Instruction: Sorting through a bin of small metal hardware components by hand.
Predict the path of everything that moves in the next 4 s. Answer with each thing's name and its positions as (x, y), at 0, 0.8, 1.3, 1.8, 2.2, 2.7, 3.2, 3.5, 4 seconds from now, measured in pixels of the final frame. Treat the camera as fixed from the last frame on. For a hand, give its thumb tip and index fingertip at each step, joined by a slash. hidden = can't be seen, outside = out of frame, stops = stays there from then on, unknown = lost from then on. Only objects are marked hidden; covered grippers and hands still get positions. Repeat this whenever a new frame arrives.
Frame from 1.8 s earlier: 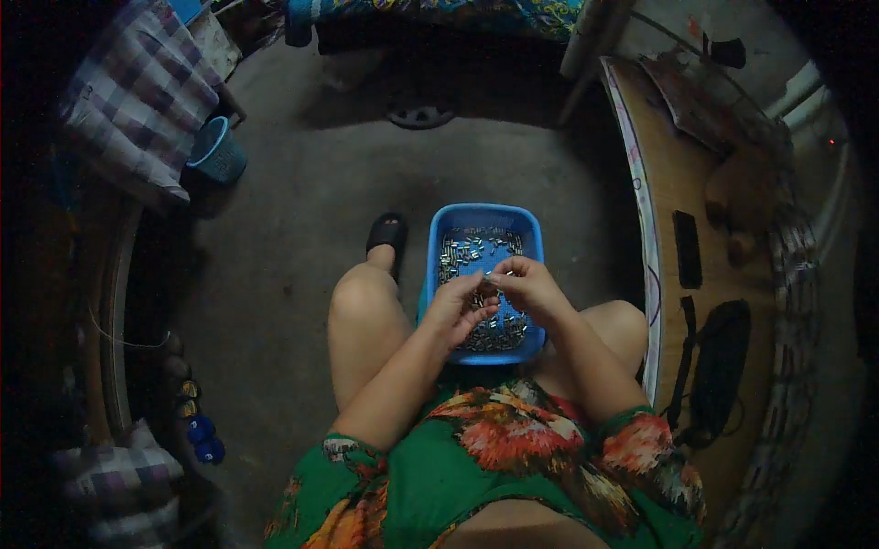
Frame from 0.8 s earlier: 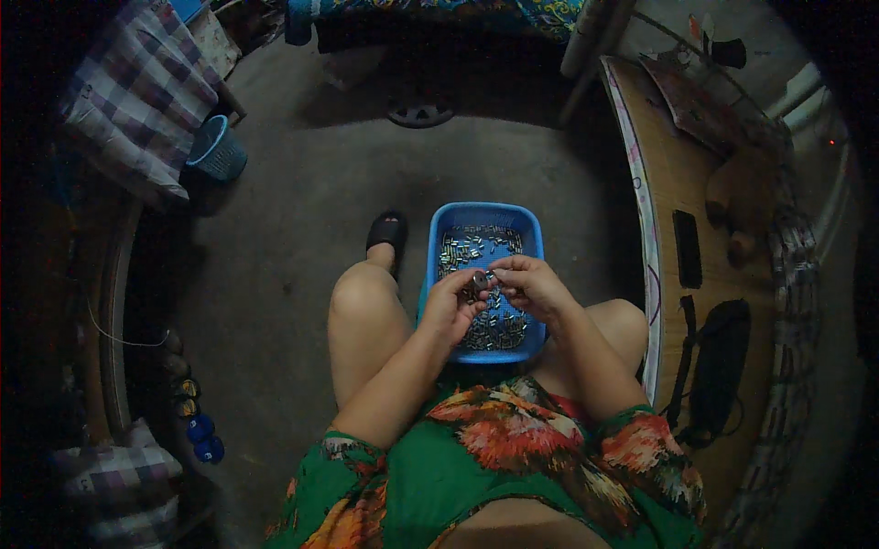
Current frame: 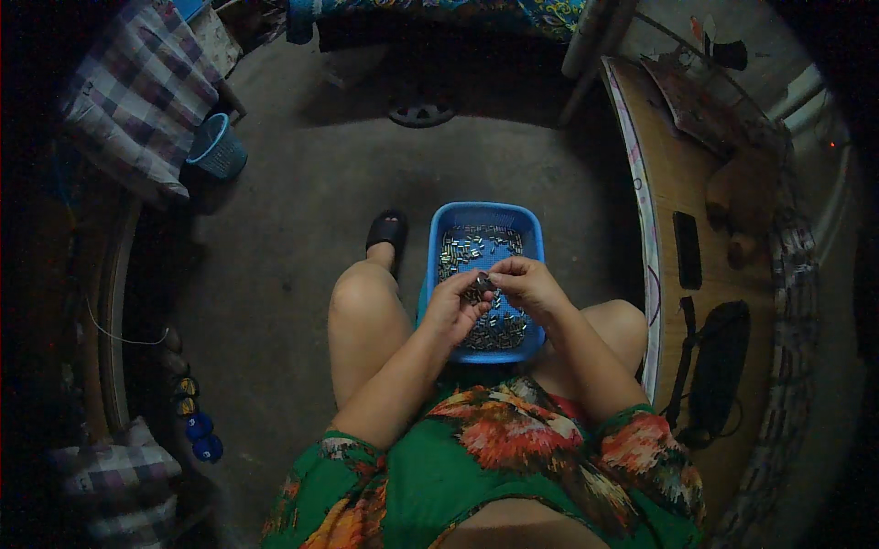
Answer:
left hand: (472, 272)/(482, 276) (479, 271)/(488, 277) (473, 269)/(481, 271) (457, 264)/(470, 263) (462, 267)/(470, 268) (465, 267)/(477, 272) stops

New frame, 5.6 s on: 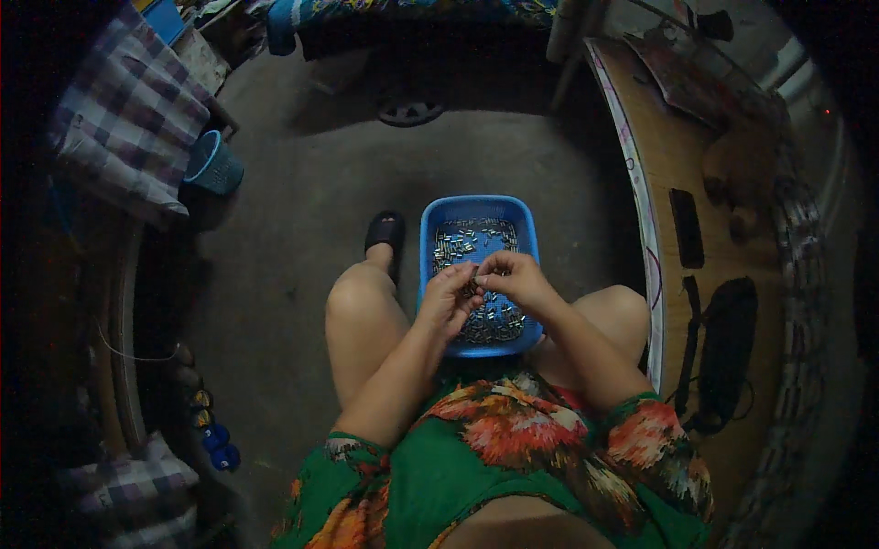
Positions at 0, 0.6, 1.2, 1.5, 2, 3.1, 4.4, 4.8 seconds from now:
right hand: (481, 277)/(482, 274) (487, 268)/(485, 268) (484, 269)/(482, 266) (483, 271)/(481, 268) (487, 267)/(486, 264) (496, 257)/(490, 262) (488, 262)/(482, 261) (482, 266)/(481, 266)

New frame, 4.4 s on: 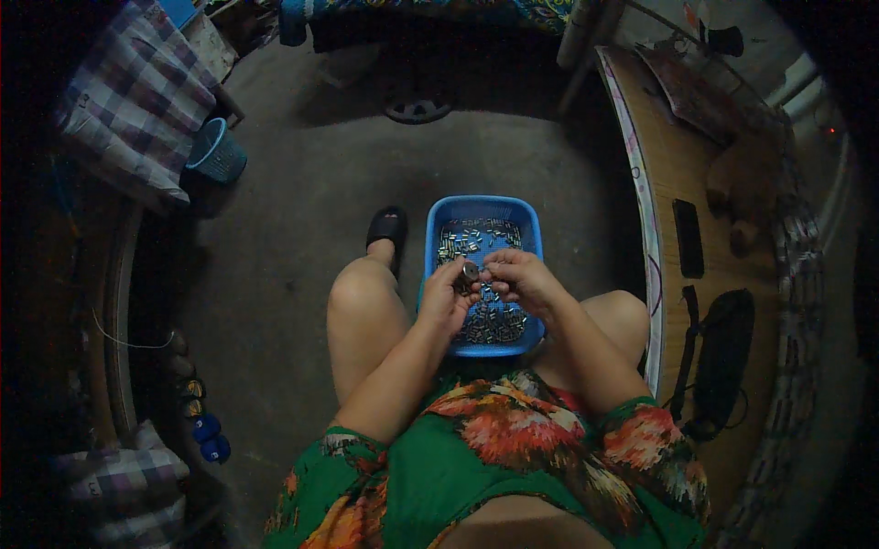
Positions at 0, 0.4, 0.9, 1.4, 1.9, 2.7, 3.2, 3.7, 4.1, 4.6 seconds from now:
left hand: (458, 259)/(469, 266) (463, 259)/(473, 267) (464, 260)/(475, 269) (470, 258)/(480, 269) (457, 257)/(463, 267) (462, 257)/(470, 266) (464, 259)/(472, 268) (467, 260)/(475, 269) (471, 260)/(482, 270) (480, 273)/(484, 275)

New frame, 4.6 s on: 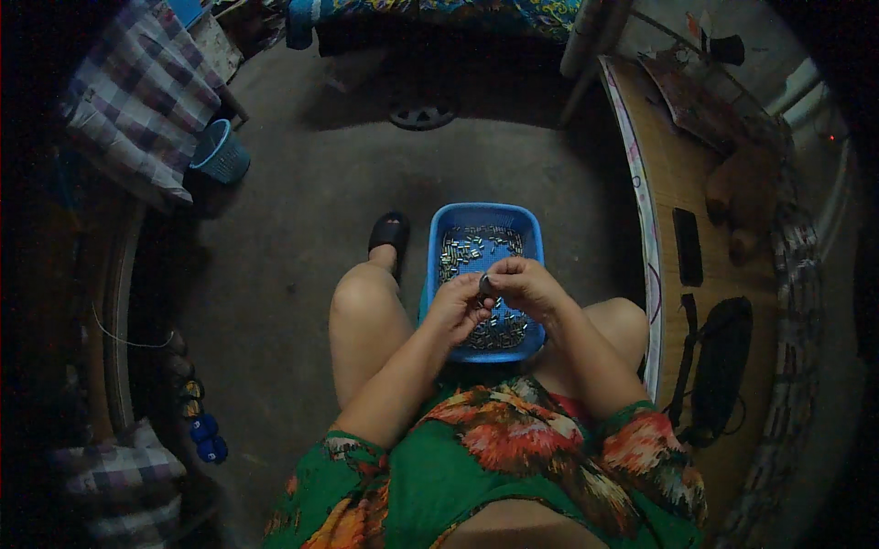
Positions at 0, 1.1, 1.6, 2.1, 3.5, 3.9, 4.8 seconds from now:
left hand: (483, 280)/(487, 281) (472, 268)/(482, 275) (469, 268)/(481, 279) (458, 263)/(476, 276) (467, 266)/(482, 276) stops

